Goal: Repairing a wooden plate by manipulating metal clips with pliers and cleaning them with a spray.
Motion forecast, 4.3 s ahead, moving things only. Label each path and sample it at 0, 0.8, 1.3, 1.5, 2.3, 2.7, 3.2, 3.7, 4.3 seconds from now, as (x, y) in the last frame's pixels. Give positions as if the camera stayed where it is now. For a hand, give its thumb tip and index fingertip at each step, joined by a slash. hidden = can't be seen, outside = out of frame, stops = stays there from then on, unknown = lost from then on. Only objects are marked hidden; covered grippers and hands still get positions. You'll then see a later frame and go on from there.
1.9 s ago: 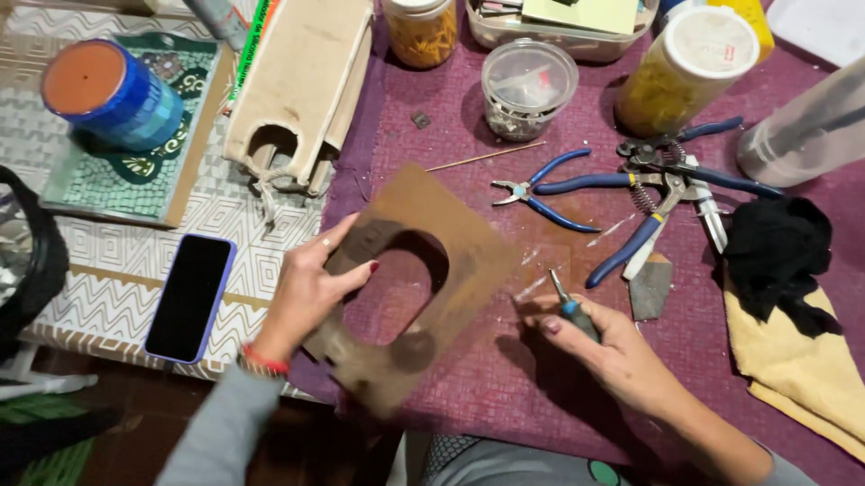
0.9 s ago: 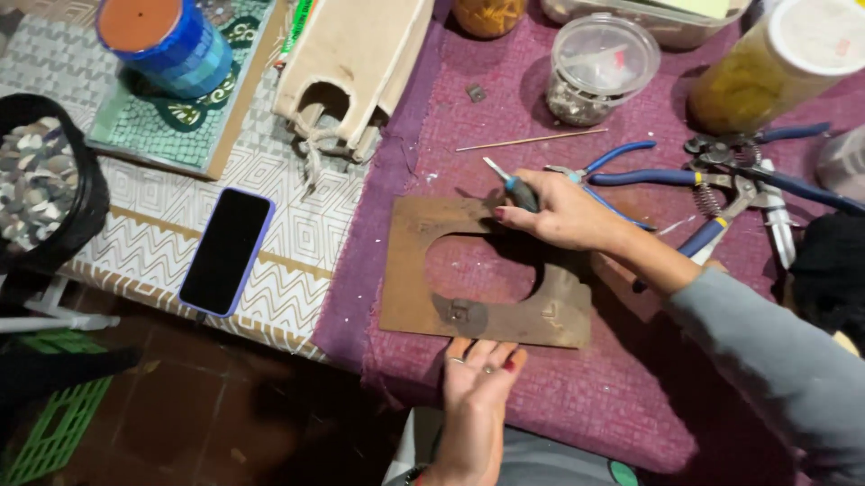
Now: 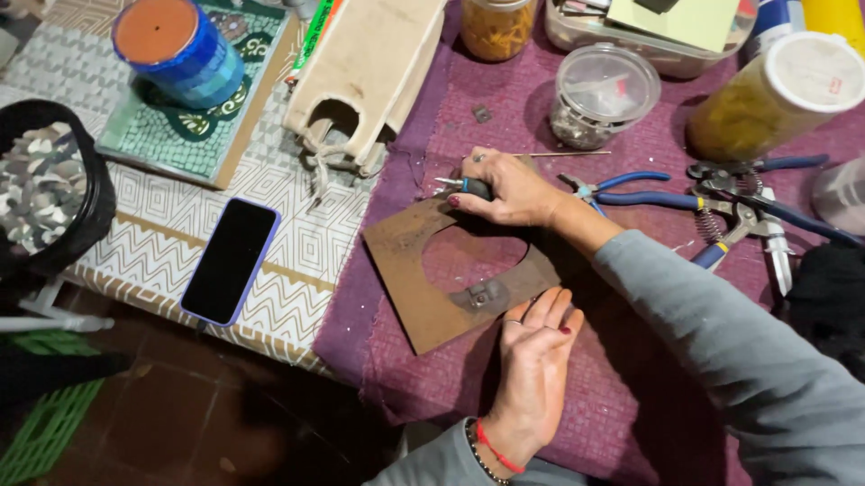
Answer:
brown wooden plate with oval cutout: (473, 263) (475, 250) (471, 248) (472, 248) (467, 254) (460, 258) (459, 253) (456, 257) (455, 259)
small blue-handled screwdriver: (469, 186) (539, 322) (533, 314) (531, 311) (495, 294) (497, 296) (502, 286) stops
left hand: (556, 337)/(545, 295) (476, 343)/(471, 299) (474, 344)/(457, 307) (459, 355)/(465, 314) (456, 355)/(464, 319) (453, 355)/(459, 319) (454, 349)/(457, 321) stops
right hand: (456, 201)/(479, 195) (533, 335)/(539, 309) (525, 323)/(545, 314) (526, 323)/(542, 308) (507, 291)/(543, 296) (524, 291)/(547, 303) (507, 288)/(550, 288) (492, 296)/(546, 287) (509, 293)/(545, 281)

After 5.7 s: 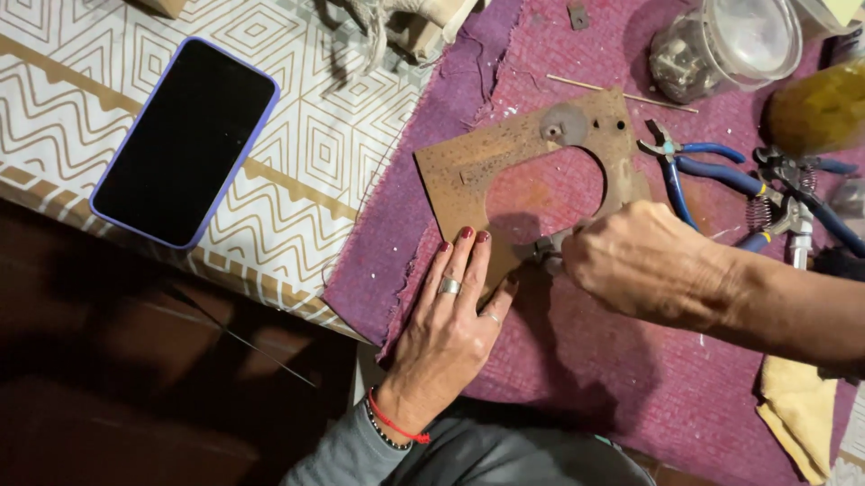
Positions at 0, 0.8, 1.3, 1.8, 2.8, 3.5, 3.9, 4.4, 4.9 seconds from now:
small blue-handled screwdriver: (561, 258) (586, 303) (589, 285) (585, 282) (565, 242) (615, 269) (618, 270) (578, 251) (573, 249)
left hand: (500, 309)/(506, 278) (496, 316)/(512, 283) (498, 316)/(514, 283) (497, 315)/(513, 282) (500, 311)/(504, 281) (502, 303)/(505, 270) (501, 300)/(503, 268) (500, 299)/(503, 262) (499, 298)/(502, 259)
right hand: (588, 257)/(605, 259) (584, 316)/(593, 297) (592, 300)/(601, 290) (590, 296)/(608, 291) (565, 247)/(595, 222) (648, 258)/(628, 269) (686, 249)/(626, 270) (677, 221)/(624, 263) (670, 220)/(622, 264)

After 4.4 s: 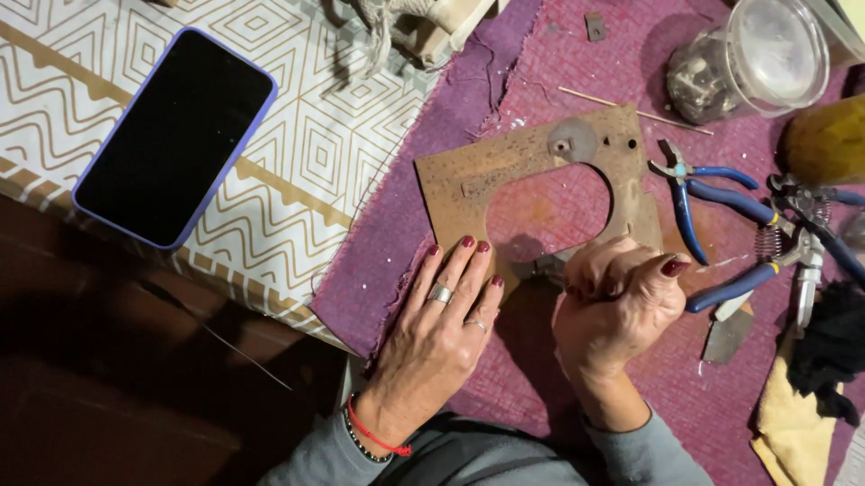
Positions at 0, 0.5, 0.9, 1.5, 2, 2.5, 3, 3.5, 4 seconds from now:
small blue-handled screwdriver: (574, 279) (569, 276) (571, 277) (615, 289) (605, 294) (593, 286) (592, 288) (583, 281) (580, 285)
right hand: (680, 260)/(621, 296) (673, 258)/(618, 296) (680, 265)/(625, 291) (620, 290)/(628, 265) (631, 286)/(651, 261) (624, 271)/(618, 276) (629, 274)/(621, 278) (658, 247)/(660, 240) (639, 247)/(666, 242)

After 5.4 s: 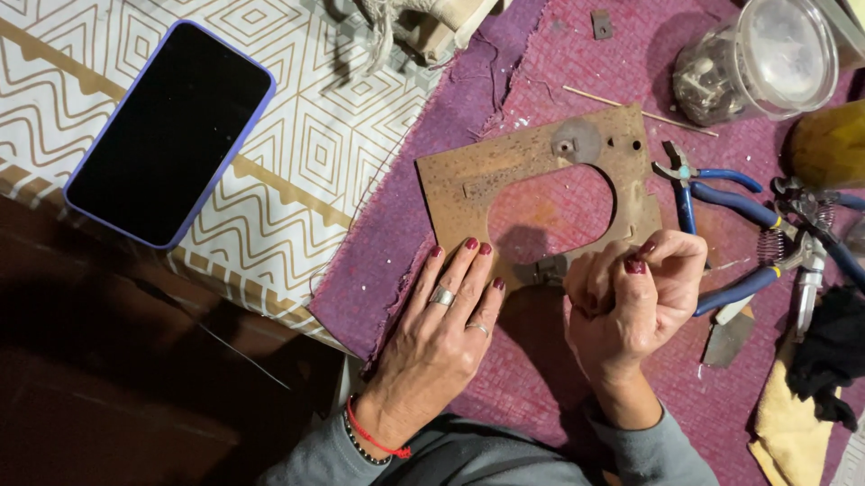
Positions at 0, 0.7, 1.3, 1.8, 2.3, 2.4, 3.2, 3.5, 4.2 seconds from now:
brown wooden plate with oval cutout: (541, 215) (541, 215) (543, 216) (540, 208) (547, 215) (549, 215) (563, 208) (567, 207) (570, 205)
small blue-handled screwdriver: (589, 292) (588, 292) (590, 292) (587, 285) (665, 333) (673, 367) (601, 366) stops
left hand: (489, 323)/(496, 285) (490, 323)/(496, 283) (489, 321)/(495, 282) (488, 315)/(494, 280) (489, 322)/(496, 285) (487, 323)/(497, 286) (536, 301)/(542, 255) (542, 298)/(550, 259) (552, 283)/(554, 254)
right hand: (629, 263)/(653, 258) (623, 259)/(645, 260) (625, 260)/(640, 260) (612, 264)/(632, 262) (696, 344)/(741, 339) (656, 371)/(694, 376) (541, 404)/(538, 388) (535, 399)/(536, 386) (536, 394)/(538, 382)

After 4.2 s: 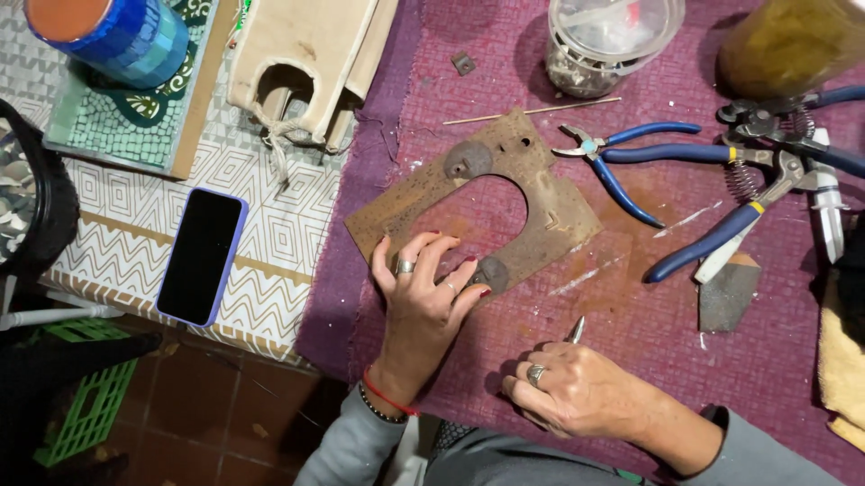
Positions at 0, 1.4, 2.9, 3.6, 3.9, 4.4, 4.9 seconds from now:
brown wooden plate with oval cutout: (472, 220) (470, 222) (468, 231) (498, 208) (482, 234) (479, 253) (485, 260)
small blue-handled screwdriver: (570, 347) (570, 345) (616, 303) (626, 299) hidden hidden hidden
left hand: (488, 288)/(476, 264) (473, 308)/(477, 270) (458, 337)/(437, 280) (420, 361)/(438, 299) (359, 259)/(445, 237) (364, 256)/(441, 249) (372, 259)/(448, 258)
right hand: (508, 393)/(507, 381) (508, 395)/(505, 382) (540, 313)/(547, 300) (549, 309)/(555, 289) (585, 276)/(598, 262) (588, 270)/(604, 262) (605, 259)/(620, 254)

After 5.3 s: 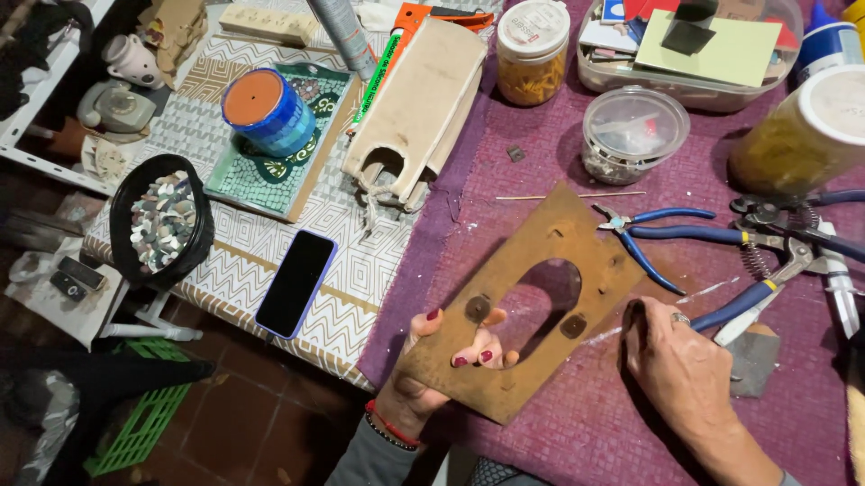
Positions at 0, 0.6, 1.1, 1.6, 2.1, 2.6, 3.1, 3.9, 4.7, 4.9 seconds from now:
brown wooden plate with oval cutout: (522, 311) (514, 308) (509, 298) (524, 297) (522, 292) (504, 307) (510, 311) (486, 280) (455, 230) (455, 230)
silver spray can with orange cap: (345, 34) (345, 34) (345, 34) (345, 34) (345, 34) (345, 34) (345, 34) (345, 34) (301, 17) (292, 20)
left hand: (437, 313)/(497, 312) (421, 306)/(481, 306) (415, 300)/(477, 296) (444, 313)/(495, 302) (469, 350)/(505, 331) (418, 324)/(470, 302) (436, 315)/(485, 315) (435, 319)/(416, 325) (307, 21)/(272, 22) outside
right hand: (637, 317)/(649, 310) (638, 312)/(653, 307) (638, 314)/(649, 307) (642, 312)/(658, 313) (642, 311)/(658, 311) (642, 316)/(657, 311) (639, 350)/(643, 320) (492, 268)/(499, 229) outside outside

